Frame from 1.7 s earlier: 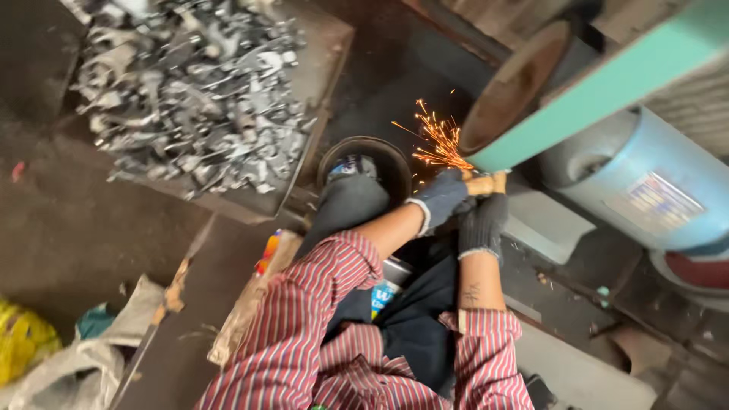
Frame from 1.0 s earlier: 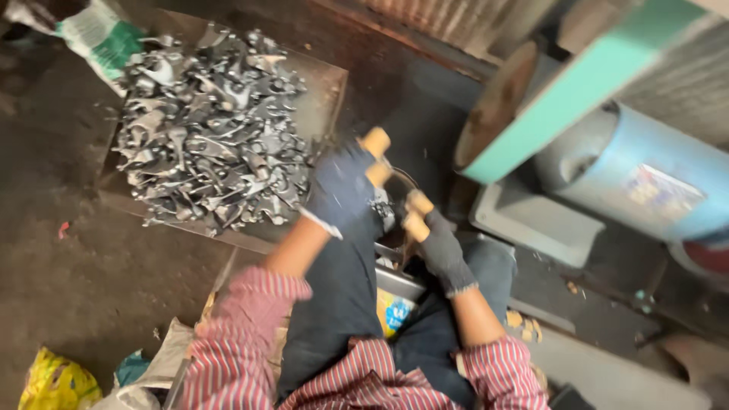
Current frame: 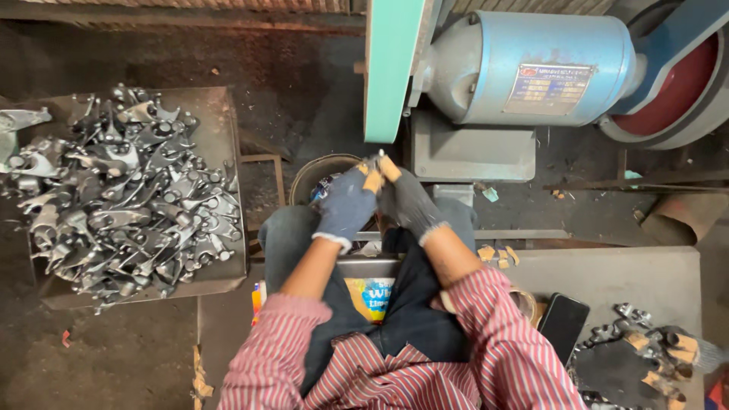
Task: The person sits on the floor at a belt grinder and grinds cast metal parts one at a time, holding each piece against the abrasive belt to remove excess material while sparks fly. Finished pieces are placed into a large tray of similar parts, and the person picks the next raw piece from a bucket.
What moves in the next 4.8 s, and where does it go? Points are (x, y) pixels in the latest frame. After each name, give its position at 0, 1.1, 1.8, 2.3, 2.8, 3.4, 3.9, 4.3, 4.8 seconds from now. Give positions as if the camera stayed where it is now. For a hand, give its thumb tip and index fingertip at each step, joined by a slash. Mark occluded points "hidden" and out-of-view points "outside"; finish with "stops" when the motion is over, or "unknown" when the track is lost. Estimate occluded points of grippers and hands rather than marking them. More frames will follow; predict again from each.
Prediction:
cast metal shift fork: (378, 159) (414, 148) (378, 146) (387, 153) (391, 147) (387, 184) (386, 162) (388, 179) (387, 147)
left hand: (377, 176)/(374, 174) (412, 168)/(416, 165) (377, 162)/(376, 159) (384, 164)/(385, 155) (382, 149)/(382, 151) (389, 206)/(384, 175) (400, 175)/(404, 157) (391, 211)/(387, 164) (398, 171)/(402, 159)
right hand: (382, 156)/(366, 165) (427, 156)/(431, 139) (382, 151)/(382, 155) (384, 153)/(379, 157) (398, 152)/(393, 154) (388, 198)/(392, 195) (383, 159)/(373, 158) (385, 204)/(387, 181) (391, 172)/(381, 156)

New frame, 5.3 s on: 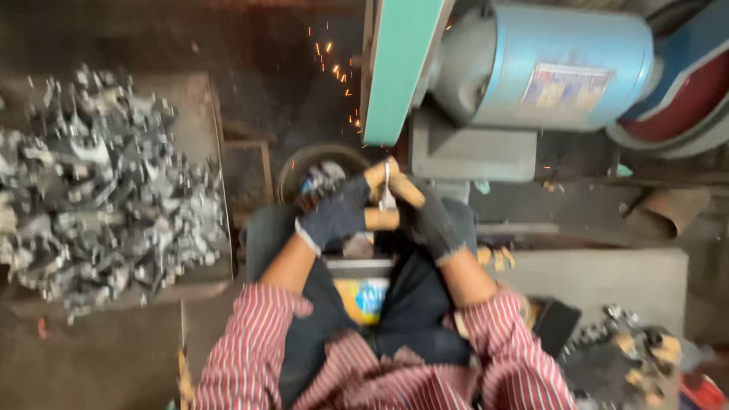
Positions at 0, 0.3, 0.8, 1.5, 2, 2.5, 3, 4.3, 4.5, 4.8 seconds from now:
cast metal shift fork: (387, 191) (368, 139) (393, 128) hidden hidden hidden hidden hidden hidden hidden
cast metal shift fork: hidden hidden hidden hidden (370, 188) (364, 151) (384, 134) (377, 136) (385, 144) (377, 136)
left hand: (390, 210)/(396, 162) (365, 152)/(364, 143) (401, 146)/(403, 152) (214, 94)/(206, 91) (367, 198)/(366, 187) (366, 155)/(369, 152) (377, 142)/(377, 137) (379, 144)/(371, 137) (380, 154)/(389, 153) (373, 142)/(375, 134)
right hand: (385, 194)/(386, 175) (378, 154)/(372, 159) (410, 121)/(392, 130) (336, 220)/(337, 199) (397, 191)/(387, 176) (376, 149)/(364, 156) (392, 140)/(386, 150) (392, 137)/(367, 135) (383, 146)/(376, 150) (382, 140)/(378, 141)

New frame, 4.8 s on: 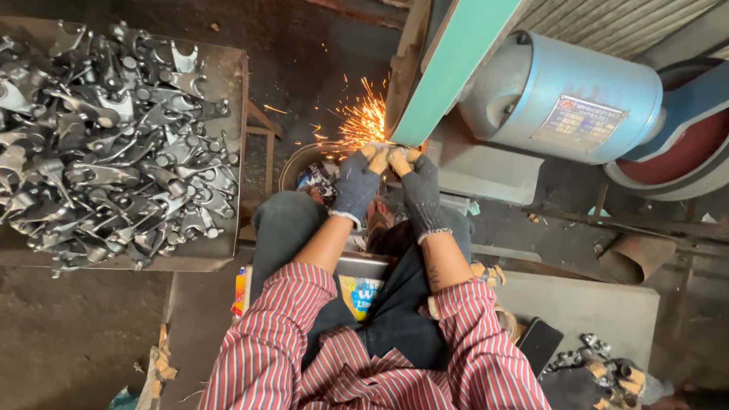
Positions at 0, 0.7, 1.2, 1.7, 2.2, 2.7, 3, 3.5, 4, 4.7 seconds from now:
cast metal shift fork: (391, 148) (416, 153) (405, 179) (399, 184) (395, 207) (391, 156) (390, 174) (383, 151) (416, 141) hidden
cast metal shift fork: (213, 109) (213, 109) (213, 109) (213, 109) (213, 109) (213, 109) (213, 109) (213, 109) (248, 128) (302, 156)
left hand: (386, 153)/(388, 146) (413, 159)/(414, 154) (410, 211)/(417, 178) (398, 210)/(406, 180) (404, 232)/(410, 189) (390, 179)/(396, 171) (395, 195)/(405, 171) (384, 156)/(385, 156) (420, 150)/(423, 153) (312, 154)/(295, 122)
right hand: (396, 152)/(391, 153) (426, 166)/(416, 163) (407, 198)/(403, 167) (397, 199)/(404, 161) (400, 216)/(401, 192) (387, 172)/(384, 162) (385, 184)/(387, 172) (389, 157)/(382, 162) (427, 131)/(409, 140) (344, 217)/(356, 187)

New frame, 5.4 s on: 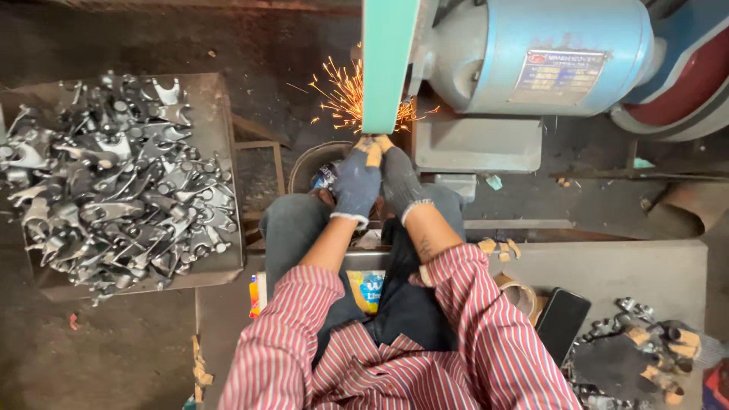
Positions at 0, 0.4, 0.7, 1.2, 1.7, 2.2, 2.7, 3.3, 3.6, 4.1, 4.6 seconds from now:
cast metal shift fork: (371, 139) (399, 142) (389, 141) (391, 157) (391, 142) (391, 144) (389, 138) (407, 144) (391, 181) (380, 150) (383, 190)
left hand: (370, 152)/(367, 146) (392, 148)/(392, 142) (388, 142)/(390, 135) (385, 177)/(388, 163) (389, 156)/(387, 147) (384, 157)/(395, 150) (384, 143)/(382, 141) (403, 154)/(404, 146) (401, 206)/(392, 157) (391, 170)/(397, 153) (401, 222)/(390, 174)
right hand: (380, 131)/(365, 140) (404, 144)/(396, 148) (399, 139)/(393, 137) (390, 162)/(393, 151) (387, 143)/(380, 146) (384, 148)/(380, 153) (396, 143)/(390, 146) (411, 157)/(404, 149) (381, 190)/(383, 168) (380, 158)/(371, 145) (390, 187)/(370, 179)

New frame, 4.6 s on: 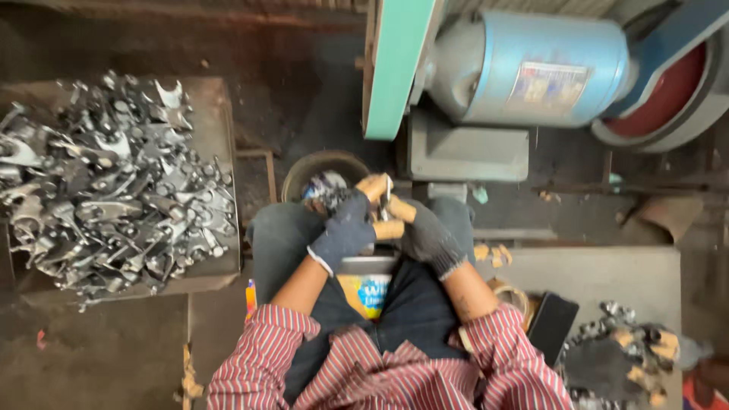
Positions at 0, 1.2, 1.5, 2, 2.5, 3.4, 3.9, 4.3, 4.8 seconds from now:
cast metal shift fork: (385, 199) (377, 155) (410, 156) (364, 176) hidden hidden hidden hidden hidden
cast metal shift fork: hidden hidden hidden hidden hidden hidden (352, 191) (375, 151) (386, 156)
left hand: (401, 231)/(391, 185) (374, 157)/(372, 153) (402, 180)/(392, 173) (268, 129)/(258, 127) (224, 145)/(208, 142) (176, 105)/(174, 101) (353, 203)/(355, 199) (370, 169)/(364, 167) (386, 160)/(387, 157)
right hand: (393, 196)/(372, 189) (383, 163)/(378, 168) (415, 164)/(407, 164) (407, 174)/(408, 170) (342, 234)/(342, 217) (332, 254)/(334, 236) (371, 192)/(357, 191) (383, 148)/(367, 153) (398, 158)/(388, 159)

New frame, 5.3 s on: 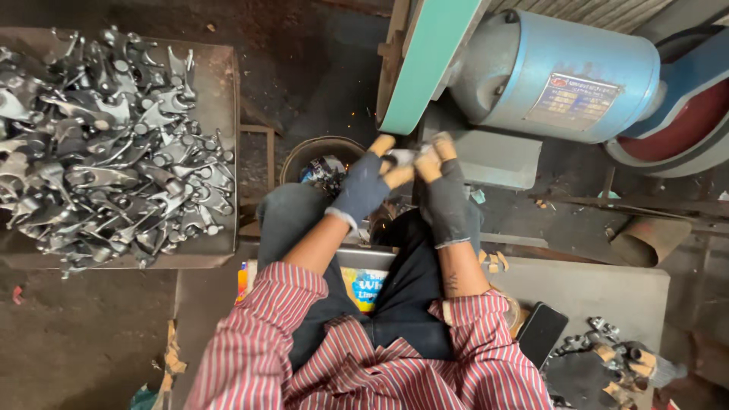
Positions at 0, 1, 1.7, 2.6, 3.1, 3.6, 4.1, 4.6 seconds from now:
cast metal shift fork: (410, 155) (394, 145) (397, 138) (401, 178) (391, 178) (392, 191) (391, 145) (392, 146)
left hand: (404, 174)/(389, 151) (395, 157)/(393, 153) (389, 144)/(386, 141) (403, 205)/(413, 179) (391, 201)/(405, 163) (393, 219)/(394, 167) (393, 172)/(398, 151) (394, 159)/(403, 158)
right hand: (420, 161)/(425, 144) (407, 145)/(393, 137) (403, 146)/(398, 148) (403, 192)/(399, 163) (384, 193)/(389, 171) (400, 211)/(405, 193) (384, 161)/(380, 149) (382, 172)/(380, 151)

